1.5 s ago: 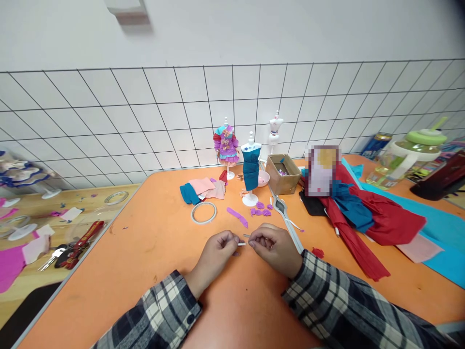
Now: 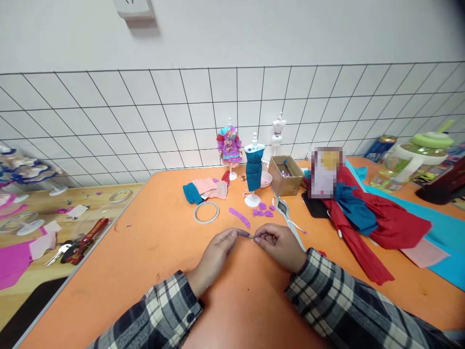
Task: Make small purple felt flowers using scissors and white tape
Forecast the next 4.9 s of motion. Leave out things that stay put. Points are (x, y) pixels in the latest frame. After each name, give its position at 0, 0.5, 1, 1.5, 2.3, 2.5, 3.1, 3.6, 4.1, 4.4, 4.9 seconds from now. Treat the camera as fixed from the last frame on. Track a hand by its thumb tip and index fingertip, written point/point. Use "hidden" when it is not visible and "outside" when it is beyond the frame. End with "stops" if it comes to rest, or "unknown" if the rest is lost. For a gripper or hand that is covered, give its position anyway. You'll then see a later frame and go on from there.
purple felt strip: (240, 216) (240, 216) (240, 216) (240, 216) (240, 216) (240, 216) (240, 216) (240, 216) (241, 225) (239, 217) (242, 226)
short white tape piece: (251, 238) (249, 244) (251, 237) hidden hidden hidden (241, 251) (276, 190) hidden hidden hidden
left hand: (240, 235)/(249, 237) (246, 241)/(246, 255) (247, 241)/(252, 240) (244, 240)/(249, 244) (246, 242)/(250, 245) (243, 239)/(247, 236) (244, 242)/(242, 227) (238, 232)/(244, 224) (238, 224)/(243, 224) (235, 219)/(235, 222) (241, 225)/(242, 230)
right hand: (256, 240)/(255, 240) (260, 237)/(254, 230) (264, 230)/(258, 229) (291, 213)/(284, 211) (290, 218)/(287, 210) (292, 212)/(290, 211) (246, 257)/(242, 260) (280, 198)/(275, 196) (290, 173)/(287, 174) (295, 174)/(287, 167) (242, 223)/(247, 226)

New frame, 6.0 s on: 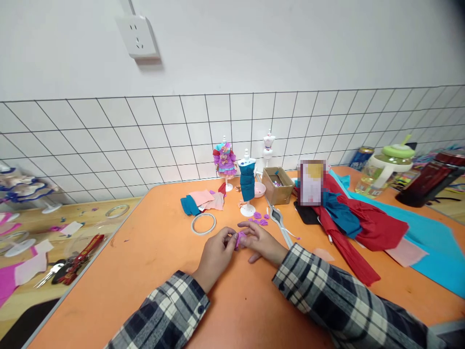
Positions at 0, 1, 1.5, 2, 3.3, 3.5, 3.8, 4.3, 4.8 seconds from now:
purple felt strip: (239, 238) (242, 236) (241, 241) (239, 249) (231, 245) (232, 245) (232, 245) (236, 247) (235, 248)
left hand: (237, 236)/(238, 239) (236, 233)/(237, 236) (245, 255)/(241, 261) (235, 261)/(239, 255) (234, 266)/(236, 271) (235, 266)/(235, 269) stops
right hand: (240, 239)/(238, 228) (240, 245)/(241, 228) (244, 246)/(239, 228) (243, 255)/(235, 230) (241, 262)/(243, 266) (242, 262)/(242, 266) (242, 263)/(242, 266) (242, 262)/(242, 266) (241, 261)/(240, 262)

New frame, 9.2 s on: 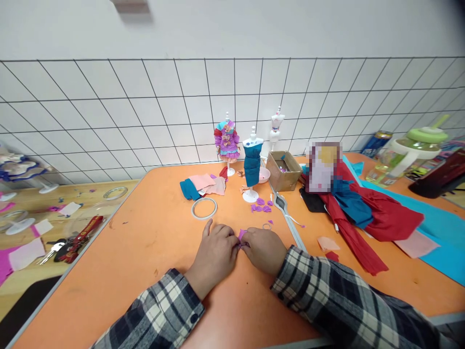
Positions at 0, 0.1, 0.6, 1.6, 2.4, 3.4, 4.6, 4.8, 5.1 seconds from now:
purple felt strip: (241, 238) (239, 238) (240, 240) (240, 242) (240, 244) (241, 245) (238, 244) stops

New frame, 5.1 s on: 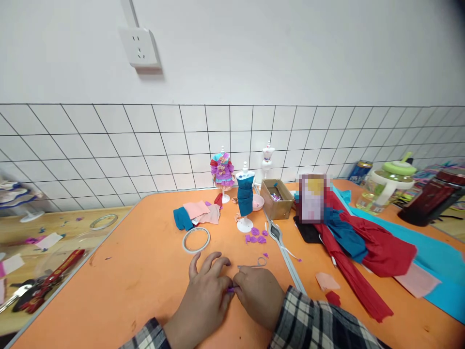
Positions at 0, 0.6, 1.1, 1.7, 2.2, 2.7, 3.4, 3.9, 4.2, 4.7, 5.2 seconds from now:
purple felt strip: (232, 289) (236, 284) (237, 286) (249, 305) (252, 307) (255, 308) (264, 323) (259, 333) (258, 332) (233, 268) (231, 268)
long white tape strip: (291, 254) (291, 254) (290, 251) (260, 261) (243, 282) (245, 290) (252, 299) (280, 254) (277, 252) (274, 256) (274, 256)
left hand: (229, 289)/(232, 295) (231, 285)/(233, 292) (233, 286)/(234, 294) (250, 315)/(248, 315) (253, 315)/(250, 319) (254, 318)/(256, 317) (265, 333)/(266, 331) (259, 345)/(261, 342) (259, 334)/(258, 332) (234, 274)/(235, 277) (231, 273)/(234, 278)
right hand: (238, 285)/(239, 289) (287, 236)/(278, 238) (289, 243)/(286, 250) (261, 256)/(261, 257) (257, 258)/(255, 250) (261, 246)/(245, 240) (258, 249)/(239, 244) (281, 229)/(276, 227) (282, 241)/(278, 225) (237, 278)/(235, 269) (235, 276)/(235, 273)

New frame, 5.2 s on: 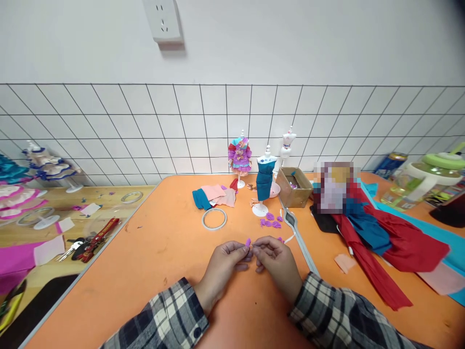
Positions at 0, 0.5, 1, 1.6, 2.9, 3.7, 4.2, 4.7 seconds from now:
purple felt strip: (248, 243) (254, 248) (252, 246) (256, 261) (256, 262) (257, 265) stops
left hand: (249, 247)/(251, 252) (253, 255)/(253, 259) (250, 251)/(252, 258) (251, 264)/(256, 267) (256, 265)/(253, 273) (258, 268)/(255, 276) stops
right hand: (254, 250)/(252, 248) (257, 252)/(253, 252) (259, 254)/(251, 253) (253, 260)/(253, 265) (342, 201)/(344, 192) (331, 212)/(336, 196) unknown

